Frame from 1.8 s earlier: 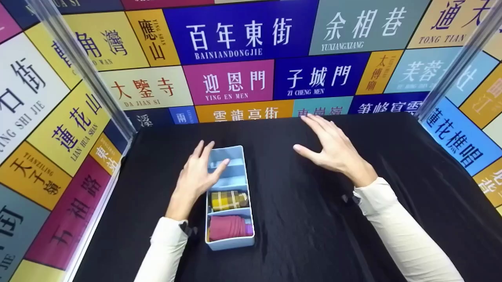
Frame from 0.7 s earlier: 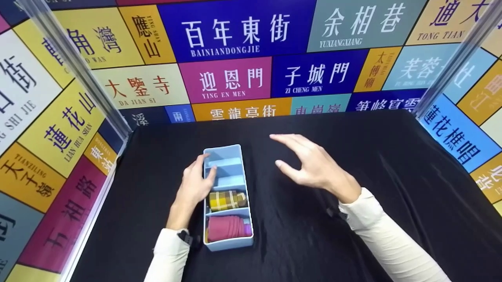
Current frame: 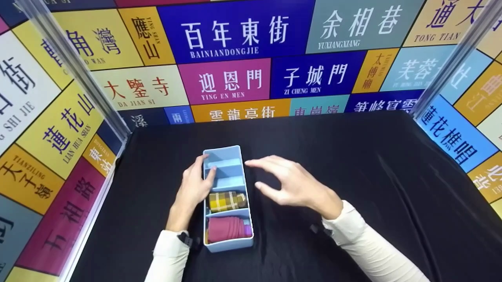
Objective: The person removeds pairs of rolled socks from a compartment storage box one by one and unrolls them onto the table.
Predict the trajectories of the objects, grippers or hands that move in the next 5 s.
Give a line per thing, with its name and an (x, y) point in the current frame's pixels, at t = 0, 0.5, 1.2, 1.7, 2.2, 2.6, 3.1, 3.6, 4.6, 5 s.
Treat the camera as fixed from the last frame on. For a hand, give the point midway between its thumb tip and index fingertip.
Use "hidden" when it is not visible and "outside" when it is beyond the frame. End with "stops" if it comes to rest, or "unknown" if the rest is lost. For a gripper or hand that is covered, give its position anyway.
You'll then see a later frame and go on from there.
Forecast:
pink sock with purple cuff and yellow toe: (228, 229) (228, 229) (228, 229) (221, 229) (221, 229) (223, 229) (224, 226) (230, 222) (263, 195) (276, 204)
pink sock with purple cuff and yellow toe: (228, 229) (228, 229) (228, 229) (221, 229) (221, 229) (223, 229) (224, 226) (230, 222) (262, 195) (275, 204)
right hand: (257, 171) (245, 193) (241, 219) (237, 222) (237, 227) (239, 227) (237, 220) (241, 218) (274, 192) (288, 198)

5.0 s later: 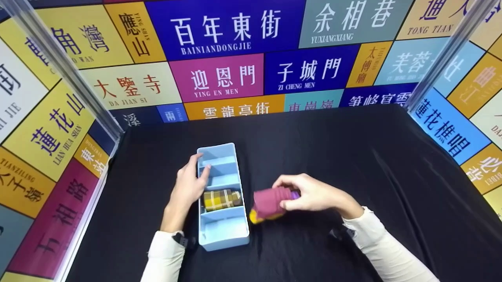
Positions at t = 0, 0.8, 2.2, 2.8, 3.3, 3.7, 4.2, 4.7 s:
pink sock with purple cuff and yellow toe: (271, 201) (277, 196) (278, 189) (276, 188) (274, 186) (273, 183) stops
pink sock with purple cuff and yellow toe: (270, 201) (275, 196) (276, 189) (274, 188) (271, 184) (270, 180) (266, 179) (265, 179)
left hand: (212, 156) (211, 156) (281, 210) (282, 214) (283, 212) stops
right hand: (283, 195) (288, 186) (283, 186) (284, 182) (281, 177) (281, 171) (279, 171) (279, 162)

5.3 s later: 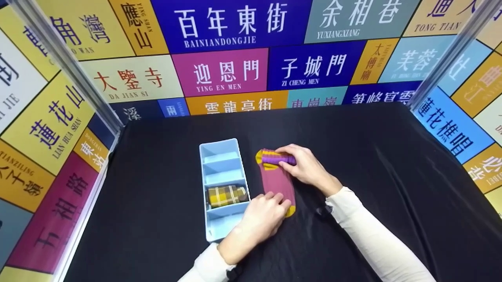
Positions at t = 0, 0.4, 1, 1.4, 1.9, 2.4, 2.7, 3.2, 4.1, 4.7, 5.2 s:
pink sock with purple cuff and yellow toe: (276, 177) (279, 177) (280, 175) (281, 175) (282, 174) (282, 174) (282, 173) (281, 173) (280, 170) (281, 170) (285, 171)
pink sock with purple cuff and yellow toe: (267, 175) (268, 175) (267, 174) (268, 174) (267, 172) (268, 172) (268, 172) (267, 172) (266, 164) stops
right hand: (283, 155) (284, 155) (284, 150) (284, 150) (286, 147) (286, 147) (290, 144) (290, 143) (293, 138) (295, 145) (302, 143)

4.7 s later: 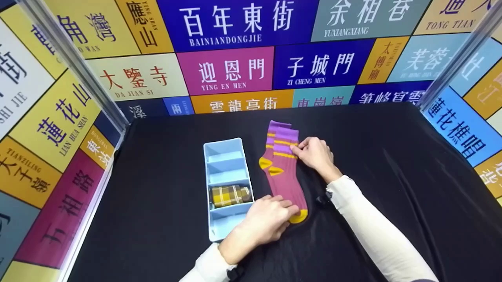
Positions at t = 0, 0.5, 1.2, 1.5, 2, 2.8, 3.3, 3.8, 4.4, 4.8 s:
pink sock with purple cuff and yellow toe: (285, 173) (289, 173) (297, 169) (299, 169) (307, 172) stops
left hand: (294, 213) (295, 209) (298, 210) (301, 212) (297, 212) (296, 212) (275, 184) (230, 155) (217, 154) (216, 155)
right hand: (300, 145) (307, 143) (312, 146) (308, 162) (316, 166) (313, 166) (305, 159) (284, 162) (257, 176) (241, 189)

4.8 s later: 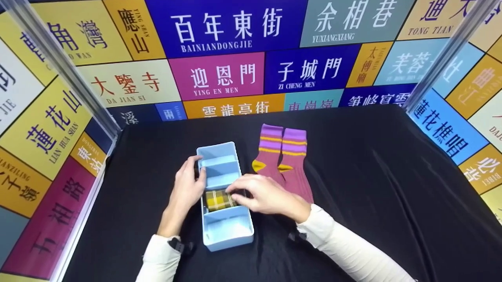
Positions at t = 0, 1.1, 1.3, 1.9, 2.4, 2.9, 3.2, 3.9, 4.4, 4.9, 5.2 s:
yellow and brown plaid pair of socks: (220, 199) (218, 199) (217, 199) (219, 197) (238, 178) (270, 169) (288, 167) (316, 169) (332, 180) stops
left hand: (209, 159) (208, 158) (209, 157) (209, 157) (210, 157) (210, 156) (220, 155) (287, 175) (311, 186) (320, 197) (325, 197)
right hand: (235, 192) (232, 196) (231, 197) (230, 192) (247, 171) (277, 164) (294, 161) (322, 162) (338, 170) (339, 175) (340, 171)

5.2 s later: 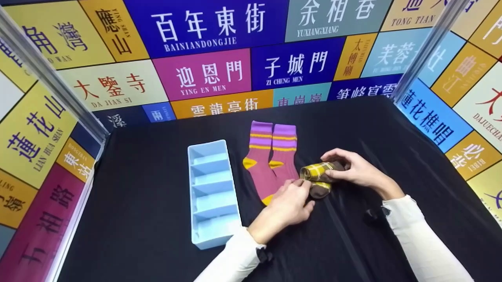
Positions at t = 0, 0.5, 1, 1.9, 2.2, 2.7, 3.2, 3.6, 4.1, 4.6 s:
left hand: (315, 191) (323, 195) (323, 195) (325, 201) (325, 201) (324, 202) (324, 205) stops
right hand: (329, 164) (327, 169) (325, 158) (319, 156) (318, 152) (319, 146) (318, 148) (324, 144) (322, 141) (321, 139)

